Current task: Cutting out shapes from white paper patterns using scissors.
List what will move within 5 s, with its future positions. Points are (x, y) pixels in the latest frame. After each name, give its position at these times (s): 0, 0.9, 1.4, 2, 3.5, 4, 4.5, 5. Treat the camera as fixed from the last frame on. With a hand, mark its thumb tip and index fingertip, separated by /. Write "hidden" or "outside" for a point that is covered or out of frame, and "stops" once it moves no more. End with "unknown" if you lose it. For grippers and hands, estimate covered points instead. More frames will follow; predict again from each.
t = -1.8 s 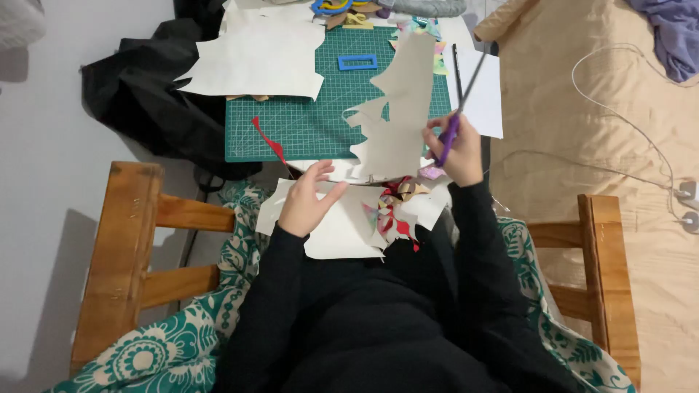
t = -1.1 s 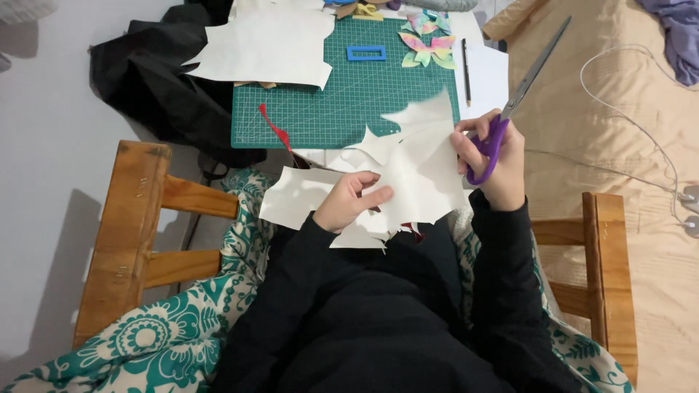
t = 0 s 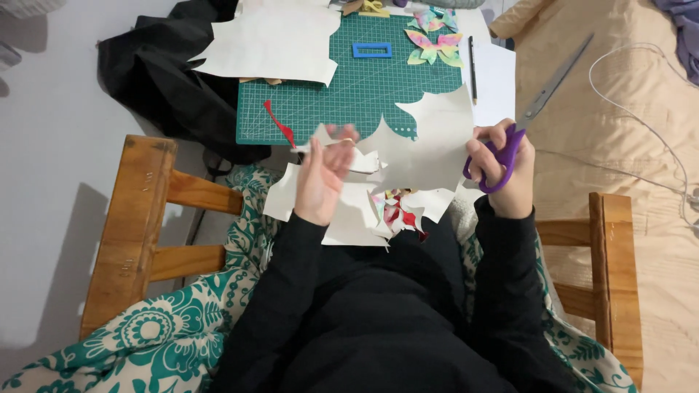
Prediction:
purple-handled scissors: (518, 129) (485, 150) (472, 165) (411, 241) (406, 240) (405, 240) (406, 240) (412, 237)
large white pattern sheet with jagged edge: (421, 147) (394, 163) (387, 168) (370, 140) (393, 165) (393, 167) (394, 166) (399, 163)
left hand: (317, 138)/(336, 130) (375, 173)/(363, 148) (384, 201)/(357, 205) (361, 176)/(338, 166) (378, 207)/(364, 173) (384, 211)/(369, 185) (382, 210)/(367, 180) (386, 203)/(366, 182)
right hand: (471, 139)/(500, 147) (450, 165)/(461, 170) (425, 178)/(449, 183) (403, 286)/(400, 268) (388, 282)/(398, 268) stops

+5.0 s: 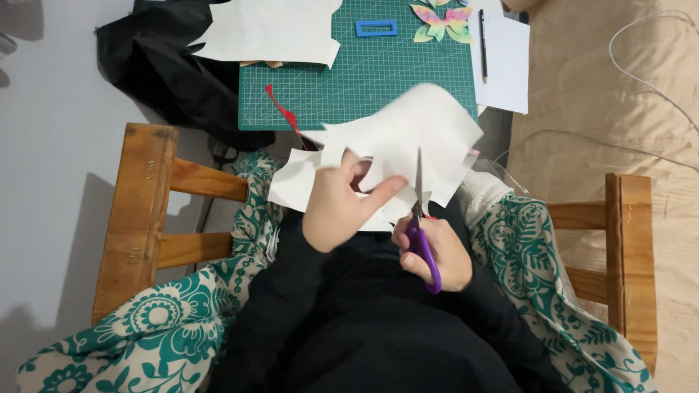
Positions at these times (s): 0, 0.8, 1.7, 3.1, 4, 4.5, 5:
left hand: (393, 184)/(373, 163) (422, 193)/(392, 193) (421, 194)/(393, 182) (398, 196)/(375, 178) (395, 196)/(368, 179) (404, 196)/(361, 186) (397, 182)/(372, 174)
right hand: (396, 261)/(402, 249) (404, 265)/(394, 250) (403, 259)/(400, 253) (402, 260)/(409, 254) (403, 265)/(409, 253) (404, 264)/(416, 257) (408, 260)/(422, 254)

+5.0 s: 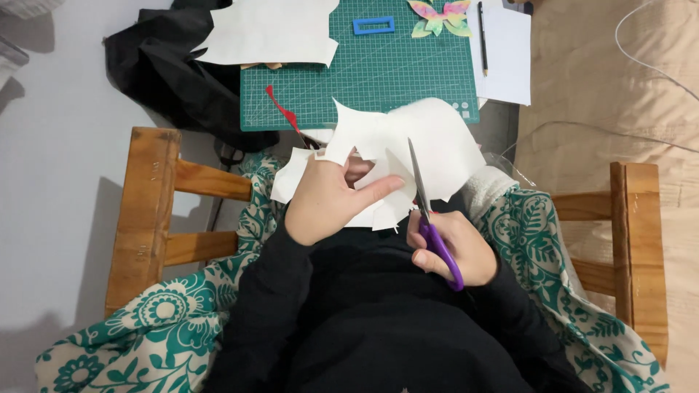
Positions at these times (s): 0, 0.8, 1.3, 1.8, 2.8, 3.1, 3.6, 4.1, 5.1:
large white pattern sheet with jagged edge: (408, 148) (414, 152) (416, 153) (418, 156) (420, 146) (423, 151) (426, 154) (430, 156) (415, 154)
left hand: (395, 176)/(371, 169) (397, 181)/(376, 180) (400, 186)/(377, 188) (401, 193)/(385, 141) (395, 176)/(364, 170) (399, 183)/(370, 182) (395, 185)/(389, 183) (396, 185)/(391, 180) (402, 183)/(391, 179)
right hand: (408, 255)/(424, 249) (409, 258)/(429, 248) (409, 254)/(425, 240) (418, 256)/(437, 243) (420, 253)/(425, 248) (420, 254)/(427, 243) (421, 256)/(437, 242) (427, 258)/(447, 243) (411, 263)/(420, 260)

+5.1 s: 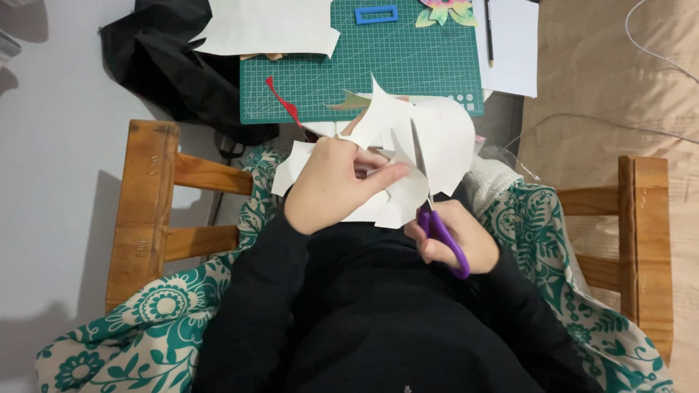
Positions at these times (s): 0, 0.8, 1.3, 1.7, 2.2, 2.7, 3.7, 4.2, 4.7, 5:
purple-handled scissors: (430, 205) (427, 215) (427, 216) (430, 218) (430, 217) (428, 214) (428, 219) stops
large white pattern sheet with jagged edge: (419, 142) (436, 135) (435, 137) (441, 133) (441, 135) (439, 145) stops
left hand: (405, 172)/(395, 167) (413, 176)/(403, 119) (409, 183)/(409, 115) (412, 189)/(408, 111) (412, 191)/(410, 112) (406, 159)/(413, 118) (410, 172)/(406, 187) (418, 173)/(416, 184) (414, 170)/(409, 188) (416, 173)/(411, 182)
right hand: (414, 254)/(423, 250) (403, 254)/(413, 250) (408, 251)/(418, 250) (413, 251)/(409, 235) (410, 251)/(419, 246) (407, 249)/(421, 249) (415, 252)/(399, 245) (422, 248)/(401, 239) (413, 247)/(405, 246) (415, 248)/(408, 244)

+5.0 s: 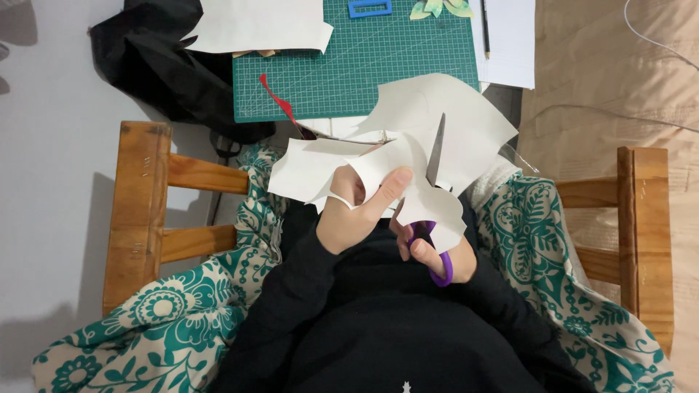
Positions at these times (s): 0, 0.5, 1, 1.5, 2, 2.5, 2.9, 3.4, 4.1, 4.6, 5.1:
purple-handled scissors: (428, 218) (429, 219) (433, 195) (432, 202) (432, 205) (430, 205) (431, 207) stops
large white pattern sheet with jagged edge: (430, 140) (434, 138) (433, 137) (434, 133) (439, 138) (441, 123) (441, 132) (445, 166) stops
left hand: (410, 171)/(406, 180) (406, 172)/(399, 186) (409, 170)/(398, 198) (404, 165)/(386, 196) (401, 165)/(386, 190) (410, 170)/(403, 173) (409, 160)/(389, 184) (417, 165)/(393, 184) (415, 168)/(394, 186) (416, 168)/(388, 185) (415, 168)/(385, 191)
right hand: (412, 247)/(405, 243) (406, 246)/(404, 252) (405, 245)/(407, 249) (401, 251)/(416, 267) (405, 244)/(418, 243) (403, 248)/(413, 250) (407, 248)/(420, 250) (413, 249)/(421, 239) (414, 250)/(428, 243) stops

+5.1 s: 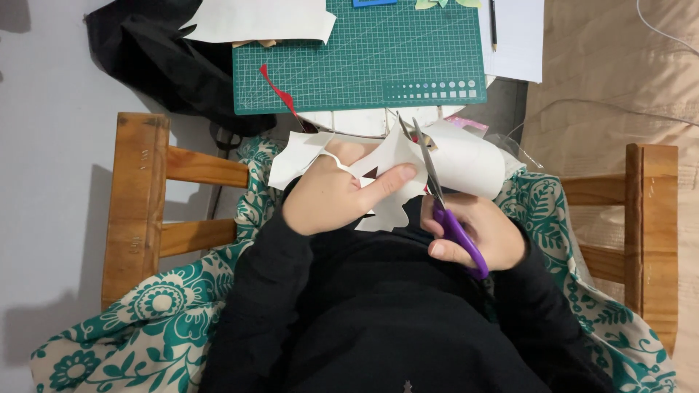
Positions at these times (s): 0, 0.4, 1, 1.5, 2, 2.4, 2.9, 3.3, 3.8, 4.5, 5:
purple-handled scissors: (440, 203) (448, 204) (444, 204) (446, 202) (432, 199) (429, 195) (426, 173) (394, 97) (405, 94) (469, 114) (474, 127)
large white pattern sheet with jagged edge: (454, 162) (461, 167) (464, 165) (461, 161) (468, 157) (463, 154) (458, 141) (410, 79) (402, 49) stops
small white cut-out pattern piece: hidden hidden hidden hidden hidden hidden hidden hidden (349, 83) (389, 129) (396, 128)
left hand: (420, 164)/(390, 187) (413, 166)/(413, 148) (433, 163)/(391, 188) (426, 161)/(402, 179) (427, 161)/(407, 182) (422, 160)/(406, 182) (413, 142)/(412, 148) (382, 68)/(381, 61) (374, 75)/(362, 71) (333, 108)/(410, 136) (411, 146)/(407, 130)
right hand: (420, 250)/(435, 237) (428, 251)/(443, 239) (431, 250)/(442, 235) (425, 249)/(441, 236) (404, 243)/(406, 253) (403, 233)/(405, 247) (395, 203)/(406, 222) (371, 108)/(386, 127) (386, 98)/(395, 122) (432, 129)/(430, 135) (423, 137)/(427, 140)

